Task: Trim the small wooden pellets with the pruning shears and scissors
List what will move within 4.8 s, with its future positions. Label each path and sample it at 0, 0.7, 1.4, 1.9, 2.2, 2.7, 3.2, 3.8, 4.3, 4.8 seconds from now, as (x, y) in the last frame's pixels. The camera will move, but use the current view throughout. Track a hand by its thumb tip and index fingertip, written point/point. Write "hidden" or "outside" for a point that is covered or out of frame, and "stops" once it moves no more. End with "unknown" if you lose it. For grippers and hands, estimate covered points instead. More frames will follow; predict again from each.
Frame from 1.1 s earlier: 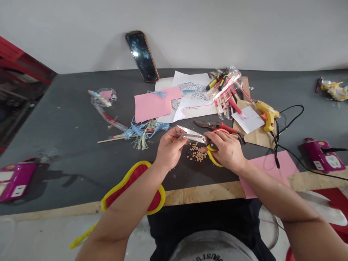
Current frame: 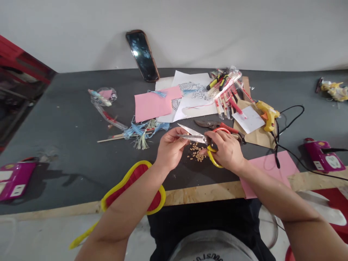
scissors with yellow and red handles: (206, 141) (206, 140) (222, 129) (220, 129) (219, 130) (218, 131) (211, 136) (208, 137) stops
small wooden pellet: (185, 136) (186, 136) (198, 148) hidden hidden hidden hidden hidden hidden hidden
small wooden pellet: hidden hidden hidden hidden hidden (196, 140) (185, 132) (186, 134) stops
left hand: (192, 137)/(185, 136) (193, 137)/(188, 137) (196, 148)/(200, 150) (197, 146)/(202, 148) (202, 147)/(205, 149) (197, 141)/(196, 142) (186, 132)/(182, 130) (186, 133)/(184, 134) (190, 134)/(185, 138) (193, 137)/(187, 139)
right hand: (200, 147)/(205, 135) (199, 147)/(204, 136) (213, 134)/(218, 124) (211, 135)/(216, 126) (210, 136)/(214, 127) (209, 138)/(213, 127) (204, 144)/(207, 132) (201, 145)/(206, 132) (202, 145)/(206, 132) (203, 144)/(205, 134)

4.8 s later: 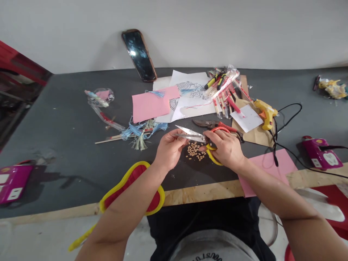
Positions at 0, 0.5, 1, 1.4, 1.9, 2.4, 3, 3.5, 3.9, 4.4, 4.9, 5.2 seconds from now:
scissors with yellow and red handles: (205, 139) (215, 131) (215, 132) (215, 132) (213, 133) (213, 133) (211, 134) (206, 138) stops
small wooden pellet: (185, 136) (194, 139) hidden hidden hidden hidden hidden hidden hidden hidden hidden hidden
small wooden pellet: hidden hidden hidden hidden hidden (205, 149) (186, 132) (181, 132) stops
left hand: (191, 136)/(185, 139) (195, 139)/(194, 141) (202, 148)/(206, 147) (201, 148)/(203, 149) (203, 151)/(203, 152) (202, 151)/(204, 153) (187, 131)/(185, 134) (186, 133)/(176, 125) (187, 134)/(176, 126) (187, 135)/(170, 130) stops
right hand: (201, 144)/(203, 134) (205, 138)/(210, 129) (206, 138)/(210, 129) (206, 139)/(209, 129) (205, 139)/(208, 131) (205, 139)/(208, 131) (204, 141)/(208, 131) (199, 148)/(205, 134) (198, 149)/(204, 134) (199, 146)/(204, 136) (197, 149)/(204, 135) (199, 146)/(205, 135)

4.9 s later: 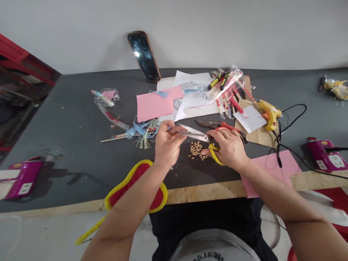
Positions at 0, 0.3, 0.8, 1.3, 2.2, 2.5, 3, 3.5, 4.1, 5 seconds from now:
scissors with yellow and red handles: (208, 139) (208, 139) (208, 140) (213, 137) (213, 126) (241, 123) (253, 143) (246, 137) (273, 96) (284, 71)
small wooden pellet: (186, 133) (186, 133) (187, 133) (190, 132) (194, 134) hidden hidden hidden hidden hidden
left hand: (190, 133)/(173, 126) (190, 134)/(173, 127) (190, 134)/(173, 129) (190, 132)/(172, 128) (191, 135)/(194, 134) (189, 133)/(192, 131) (198, 142)/(202, 142) unknown
right hand: (200, 149)/(207, 134) (201, 146)/(207, 134) (202, 147)/(207, 136) (206, 141)/(211, 134) (212, 136)/(212, 122) (239, 129)/(239, 118) (253, 148)/(254, 137) (246, 144)/(246, 132) (269, 102)/(271, 95) (279, 81)/(283, 71)

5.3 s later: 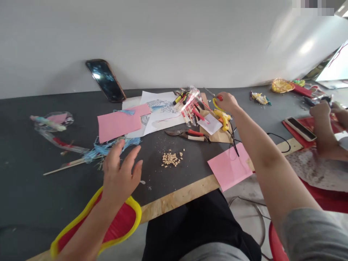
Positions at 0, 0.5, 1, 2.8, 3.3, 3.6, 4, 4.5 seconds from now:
yellow hot glue gun: (223, 118) (223, 118) (223, 116) hidden (212, 129) (214, 131) stops
red-handled pruning shears: (184, 134) (184, 134) (184, 134) (184, 134) (184, 134) (184, 134) (186, 133) (180, 116)
pink paper sheet: (231, 166) (231, 166) (231, 166) (222, 164) (224, 165) stops
left hand: (141, 161)/(142, 146) (137, 159)/(141, 152) (140, 159)/(145, 154) (219, 188)/(216, 166) (206, 182)/(199, 175) (149, 150)/(151, 153) (136, 148)/(142, 142) (137, 146)/(143, 144)
right hand: (216, 101)/(216, 96) (216, 96)/(214, 92) (223, 124)/(226, 125) unknown

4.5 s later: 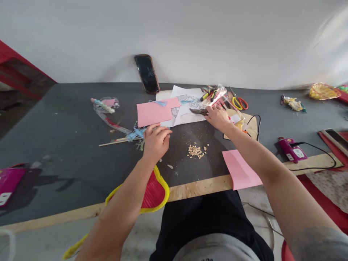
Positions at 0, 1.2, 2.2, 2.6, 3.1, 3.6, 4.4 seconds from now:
yellow hot glue gun: (240, 125) (240, 125) (240, 125) (240, 125) (240, 125) (240, 130) (258, 115)
pile of small wooden pellets: (196, 152) (200, 149) (201, 145) (201, 145) (202, 143) (197, 145) (197, 145)
left hand: (168, 134)/(172, 133) (194, 147)/(198, 146) (196, 148)/(198, 149) (195, 146)/(197, 150) (197, 145)/(198, 153) (192, 145)/(195, 148) (188, 134)/(186, 131)
right hand: (206, 116)/(205, 111) (204, 145)/(201, 145) (223, 148)/(220, 149) (227, 152)/(223, 154) (232, 153)/(229, 155) (240, 141)/(236, 140) (250, 123)/(258, 114)

